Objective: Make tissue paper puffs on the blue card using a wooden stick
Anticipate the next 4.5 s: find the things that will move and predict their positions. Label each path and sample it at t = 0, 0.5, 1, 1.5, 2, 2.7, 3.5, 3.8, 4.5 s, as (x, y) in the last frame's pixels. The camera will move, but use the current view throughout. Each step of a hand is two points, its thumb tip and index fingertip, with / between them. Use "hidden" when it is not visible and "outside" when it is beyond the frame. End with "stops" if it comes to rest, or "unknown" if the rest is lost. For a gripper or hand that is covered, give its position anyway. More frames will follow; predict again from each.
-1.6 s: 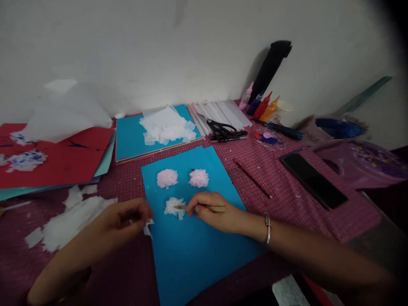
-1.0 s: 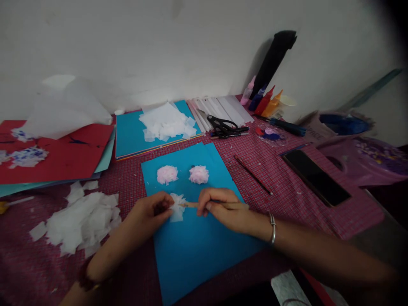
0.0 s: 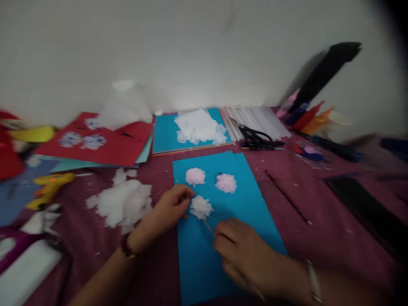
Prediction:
wooden stick: (228, 253) (239, 223) (239, 223) (240, 216) (235, 214) (244, 211) (234, 207) (248, 197) (235, 215)
white tissue square: hidden hidden hidden (164, 182) (182, 196) (187, 200) stops
left hand: (193, 201)/(195, 198) (126, 174)/(132, 176) (133, 173)/(134, 177) (169, 184)/(161, 182) (184, 197)/(179, 198) (189, 199)/(185, 200) (190, 200)/(186, 200) (191, 199)/(186, 200) (192, 201)/(185, 204)
right hand: (221, 259)/(220, 262) (232, 218)/(231, 233) (233, 220)/(232, 233) (241, 221)/(237, 230) (233, 217)/(228, 225) (238, 214)/(234, 218) (228, 209)/(225, 212) (243, 199)/(241, 200) (230, 215)/(226, 221)

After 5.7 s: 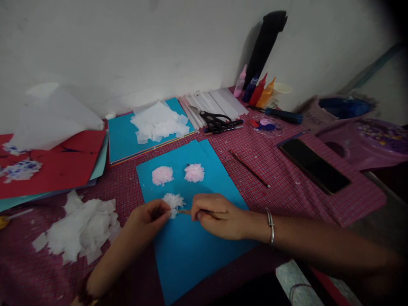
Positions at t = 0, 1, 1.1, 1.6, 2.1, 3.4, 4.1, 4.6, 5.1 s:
wooden stick: (203, 214) (196, 216) (198, 211) (207, 211) (204, 213) (210, 202) (211, 206) stops
white tissue square: (173, 212) (169, 229) (169, 229) (180, 211) (176, 205) hidden hidden hidden hidden
left hand: (172, 213)/(169, 217) (169, 225)/(162, 229) (169, 224)/(163, 229) (176, 210)/(170, 218) (160, 196)/(160, 192) (67, 195)/(66, 201) (66, 195)/(68, 199) (74, 194)/(72, 198) (55, 197)/(57, 204)
right hand: (203, 214)/(197, 226) (197, 218)/(190, 225) (198, 212)/(192, 219) (207, 212)/(202, 224) (204, 213)/(197, 220) (200, 203)/(204, 212) (203, 209)/(204, 216) stops

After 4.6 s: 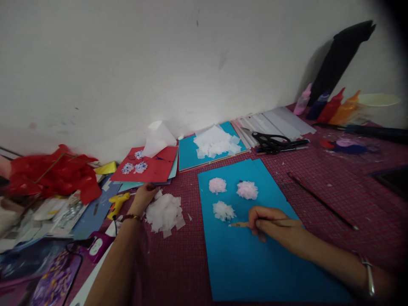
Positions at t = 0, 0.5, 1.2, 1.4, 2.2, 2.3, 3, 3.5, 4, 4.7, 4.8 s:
wooden stick: (265, 224) (266, 226) (263, 225) (264, 225) (224, 206) (214, 207) (222, 212) (249, 235) (254, 225) (253, 232) (250, 232)
white tissue square: hidden hidden hidden (151, 186) (187, 210) (189, 213) (201, 225) (212, 212) (214, 219) (222, 217) (221, 217)
white tissue square: hidden hidden hidden hidden (188, 217) (192, 221) (201, 246) stops
left hand: (159, 187)/(157, 190) (155, 186)/(154, 191) (161, 186)/(158, 190) (149, 179)/(151, 185) (186, 208)/(186, 206) (188, 212)/(189, 211) (201, 229)/(199, 232) (213, 214)/(208, 217) (216, 220)/(216, 220) (219, 220)/(222, 211) (219, 220)/(223, 211)
right hand: (255, 224)/(256, 232) (258, 226)/(254, 232) (256, 227)/(252, 232) (256, 227)/(253, 232) (215, 217)/(215, 211) (201, 221)/(204, 210) (217, 220)/(217, 218) (249, 239)/(239, 242) (250, 226)/(239, 228) (250, 235)/(240, 237) (248, 235)/(239, 237)

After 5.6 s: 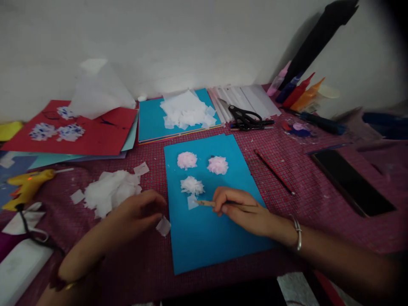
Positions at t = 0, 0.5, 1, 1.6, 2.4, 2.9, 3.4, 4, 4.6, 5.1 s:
wooden stick: (228, 206) (210, 214) (209, 221) (226, 198) (227, 199) (225, 214) (242, 189) (237, 197) (229, 196) (227, 197)
white tissue square: (193, 202) (190, 195) (195, 187) hidden hidden hidden hidden hidden hidden hidden
white tissue square: (163, 226) (165, 218) (174, 206) (177, 200) (196, 194) (198, 188) hidden hidden hidden hidden
white tissue square: (141, 169) (141, 169) (141, 169) (141, 169) (141, 169) (141, 169) (141, 169) (144, 166) (178, 200) (183, 206)
left hand: (161, 213)/(167, 211) (161, 214)/(157, 220) (172, 204)/(166, 207) (180, 197)/(177, 201) (193, 191)/(193, 188) (177, 181)/(184, 178) (169, 177)/(172, 179) (142, 166)/(141, 173) (178, 194)/(177, 199) (182, 200)/(182, 204)
right hand: (223, 206)/(219, 214) (214, 221)/(206, 222) (202, 219)/(201, 214) (226, 201)/(217, 202) (227, 202)/(219, 204) (217, 212)/(213, 209) (231, 190)/(229, 194) (227, 198)/(224, 202) (224, 197)/(218, 199) (225, 199)/(221, 202)

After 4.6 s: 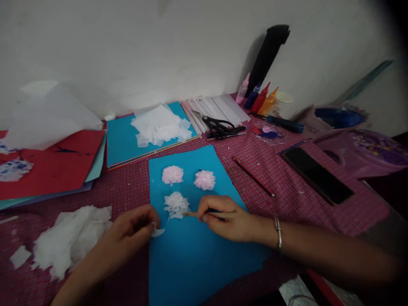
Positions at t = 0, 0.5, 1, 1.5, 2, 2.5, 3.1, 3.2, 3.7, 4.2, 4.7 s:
wooden stick: (212, 215) (211, 217) (208, 211) (211, 209) (211, 219) (209, 222) (219, 209) (219, 206) (206, 201) (208, 202) (211, 197)
white tissue square: (157, 231) (164, 236) (164, 224) (177, 215) (177, 217) (174, 215) (172, 214) (172, 214) hidden hidden hidden
left hand: (157, 225)/(156, 231) (162, 231)/(162, 236) (166, 225)/(163, 231) (174, 217)/(171, 207) (173, 216)/(172, 207) (166, 206)/(167, 203) (143, 201)/(142, 199) (123, 196)/(121, 195) (178, 213)/(179, 203) (178, 216)/(175, 198) (178, 207)/(181, 208)
right hand: (207, 217)/(201, 222) (209, 219)/(204, 225) (205, 213)/(199, 216) (207, 212)/(202, 217) (210, 218)/(204, 225) (203, 221)/(194, 225) (210, 212)/(207, 218) (209, 206)/(206, 211) (203, 203)/(194, 204) (206, 202)/(198, 206) (207, 199)/(201, 202)

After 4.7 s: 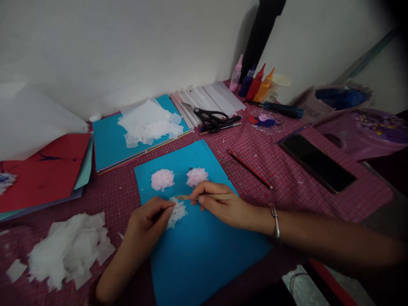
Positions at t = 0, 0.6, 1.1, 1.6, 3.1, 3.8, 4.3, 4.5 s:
wooden stick: (204, 197) hidden hidden (228, 200) (205, 219) (202, 205) (216, 205) (211, 215)
white tissue square: (16, 270) (16, 270) (16, 270) (16, 270) hidden (146, 226) (176, 223) (175, 222)
left hand: (171, 208)/(176, 209) (160, 203)/(160, 199) (169, 210)/(169, 204) (168, 212)/(178, 199) unknown

